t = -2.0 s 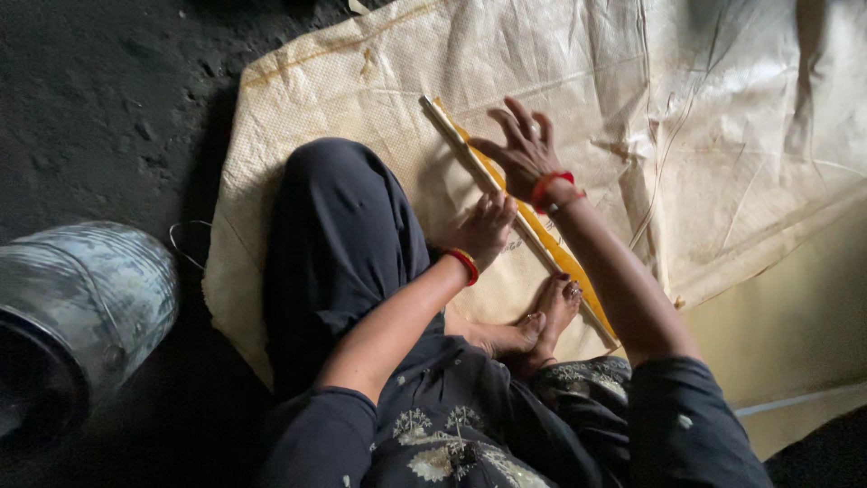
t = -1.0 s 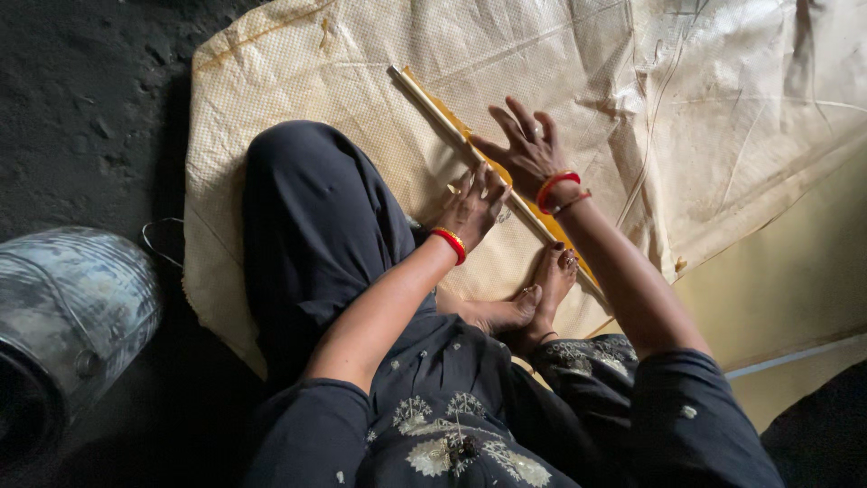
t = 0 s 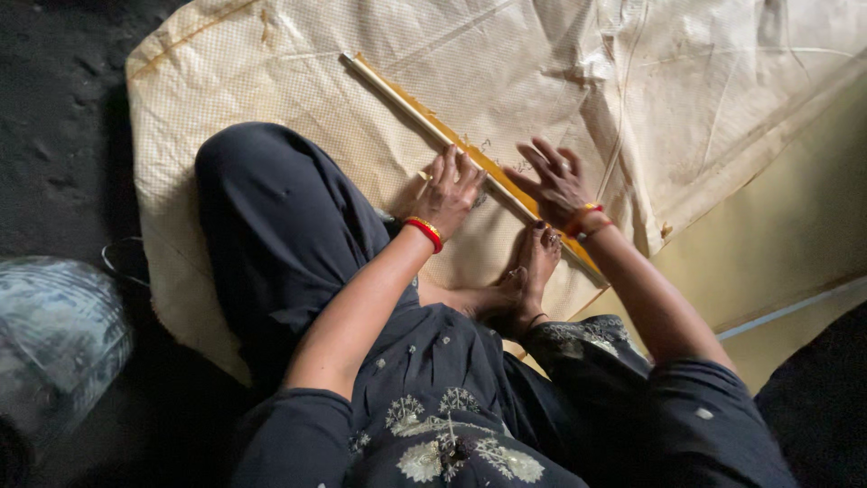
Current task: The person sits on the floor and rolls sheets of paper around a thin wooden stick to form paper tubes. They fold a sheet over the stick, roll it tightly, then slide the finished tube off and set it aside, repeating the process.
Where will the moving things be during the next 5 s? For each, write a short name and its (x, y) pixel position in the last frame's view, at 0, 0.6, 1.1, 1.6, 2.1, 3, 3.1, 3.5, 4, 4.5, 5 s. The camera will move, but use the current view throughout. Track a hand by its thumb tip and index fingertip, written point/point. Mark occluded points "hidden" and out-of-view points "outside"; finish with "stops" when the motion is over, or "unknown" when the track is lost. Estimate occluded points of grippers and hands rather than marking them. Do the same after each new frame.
tan paper tube rolled around a thin stick: (474, 167) (497, 179) (468, 160) (478, 184) (470, 181) (466, 180) (465, 179) (464, 177) (460, 178) (456, 176) (454, 175)
left hand: (468, 186)/(485, 165) (484, 188)/(491, 164) (488, 190)/(485, 165) (460, 197)/(478, 174) (445, 190)/(461, 172) (434, 185)/(453, 168) (433, 185)/(453, 169) (427, 183)/(450, 168) (424, 181)/(447, 165) stops
right hand: (538, 183)/(501, 167) outside outside (508, 174)/(523, 143) (489, 218)/(517, 189) (474, 213)/(507, 181) (472, 211)/(509, 181) (513, 232)/(549, 213) (530, 239)/(566, 224) (543, 249)/(579, 234) (563, 254)/(591, 241)

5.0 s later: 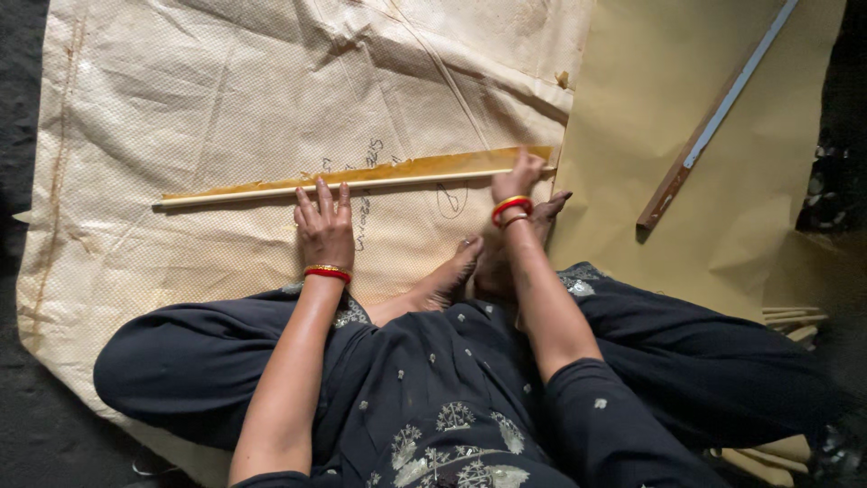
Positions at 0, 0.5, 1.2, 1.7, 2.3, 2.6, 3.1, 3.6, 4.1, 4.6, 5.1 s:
tan paper tube rolled around a thin stick: (358, 183) (355, 185) (353, 185) (357, 183) (360, 181) (364, 179) (370, 175) (373, 172) (373, 170) (374, 178) (356, 186)
left hand: (336, 212)/(343, 184) (331, 213)/(342, 186) (332, 215)/(342, 186) (337, 213)/(346, 185) (345, 209)/(349, 181) (346, 205)/(352, 179) (356, 200)/(356, 174) (350, 193)/(343, 180) (349, 189)/(340, 169) (341, 202)/(337, 180) (329, 144)/(279, 109)
right hand: (506, 161)/(519, 131) (519, 171)/(535, 135) (529, 171)/(551, 139) (505, 177)/(525, 142) (458, 190)/(456, 149) (435, 191)/(430, 148) (386, 202)/(382, 149) (337, 186)/(314, 159) (399, 159)/(351, 151) (420, 155)/(450, 116) (392, 148)/(421, 114)

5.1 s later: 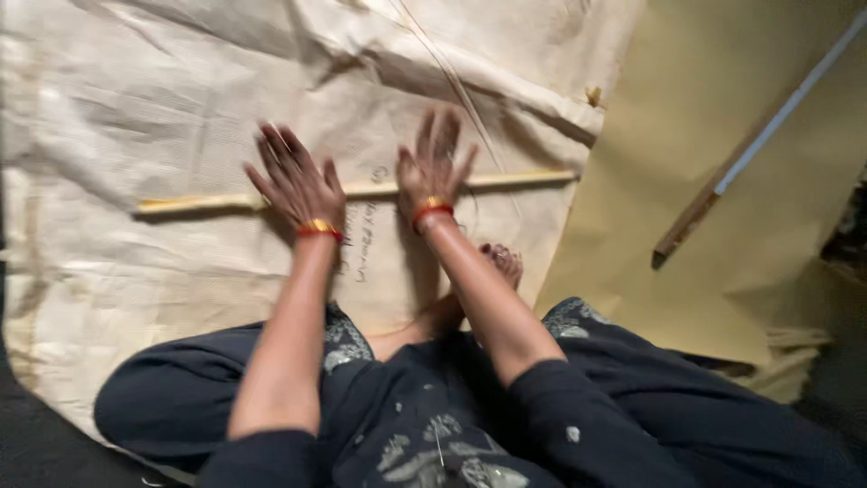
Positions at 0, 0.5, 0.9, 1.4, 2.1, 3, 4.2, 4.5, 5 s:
tan paper tube rolled around a thin stick: (359, 191) (361, 159) (354, 116) (348, 159) (346, 191) (348, 230) (364, 183) (373, 133) (362, 238)
left hand: (330, 146)/(275, 113) (347, 110)/(289, 70) (369, 103)/(340, 65) (347, 157)/(340, 151) (307, 162)/(259, 131) (385, 231)/(351, 199) (317, 142)/(279, 103) (336, 37)/(301, 0) (285, 232)/(263, 210)
right hand: (399, 147)/(431, 110) (421, 91)/(462, 57) (446, 48)/(496, 19) (527, 162)/(533, 98) (447, 145)/(473, 98) (475, 249)/(498, 212) (500, 199)/(537, 167) (528, 111)/(569, 79) (450, 251)/(457, 244)

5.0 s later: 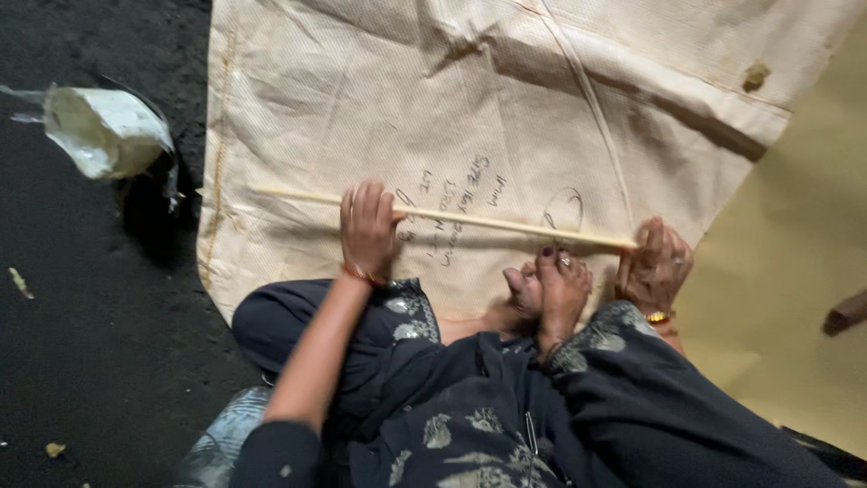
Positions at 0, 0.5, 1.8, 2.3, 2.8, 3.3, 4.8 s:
tan paper tube rolled around a thin stick: (467, 221) (480, 168) (484, 173) (463, 209) (463, 191) (461, 191) (461, 177)
left hand: (400, 204)/(385, 182) (397, 76)/(362, 35) (365, 148)/(333, 116) (306, 176)/(261, 143) (299, 148)/(249, 101) (390, 139)/(352, 105) (389, 133)/(338, 96)
right hand: (557, 250)/(567, 243) (658, 112)/(724, 86) (630, 207)/(685, 173) (625, 223)/(680, 182) (614, 210)/(683, 161) (608, 239)/(656, 209) (557, 159)/(612, 102)

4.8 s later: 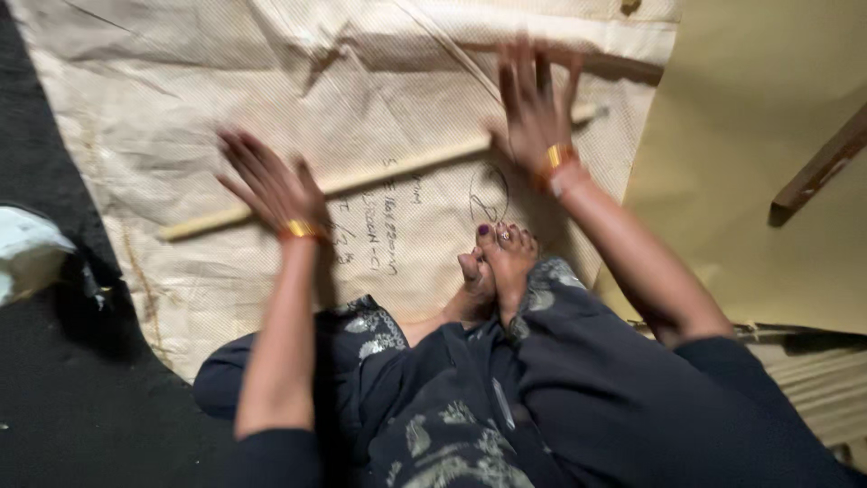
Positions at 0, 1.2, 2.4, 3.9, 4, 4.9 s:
tan paper tube rolled around a thin stick: (385, 172) (399, 220) (414, 216) (419, 152) (421, 163) (409, 169)
left hand: (296, 150)/(230, 130) (387, 231)/(363, 224) (329, 227)/(275, 216) (245, 143)/(176, 136) (261, 164)/(193, 154) (403, 100)/(359, 64)
right hand: (476, 124)/(507, 53) (534, 213)/(555, 172) (530, 198)/(563, 148) (510, 63)/(533, 36) unknown

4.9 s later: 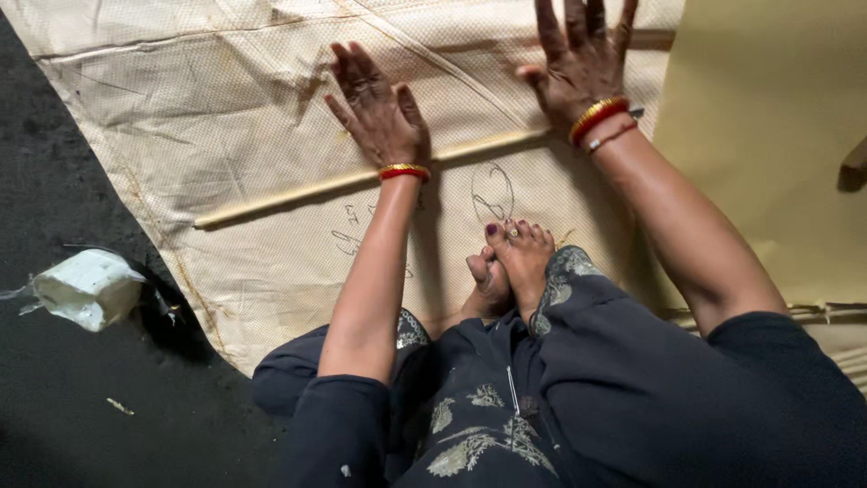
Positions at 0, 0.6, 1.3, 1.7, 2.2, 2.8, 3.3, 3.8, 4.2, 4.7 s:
tan paper tube rolled around a thin stick: (423, 163) (456, 220) (440, 193) (431, 203) (418, 148) (444, 200) (418, 145) (431, 183) (422, 131) (422, 179)
left hand: (408, 93)/(360, 64) (384, 233)/(369, 223) (392, 199)/(331, 178) (466, 192)/(416, 167) (457, 102)/(403, 59) (334, 239)/(290, 239) (268, 161)/(207, 161) (286, 213)/(236, 204) (212, 116)/(149, 100) (428, 183)/(410, 171)
right hand: (519, 76)/(548, 5) (505, 234)/(507, 174) (487, 159)/(505, 89) (527, 183)/(561, 126) (522, 87)/(558, 15) (554, 140)/(586, 75) (519, 57)/outside (574, 149)/(606, 88) (570, 13)/outside (512, 201)/(537, 141)

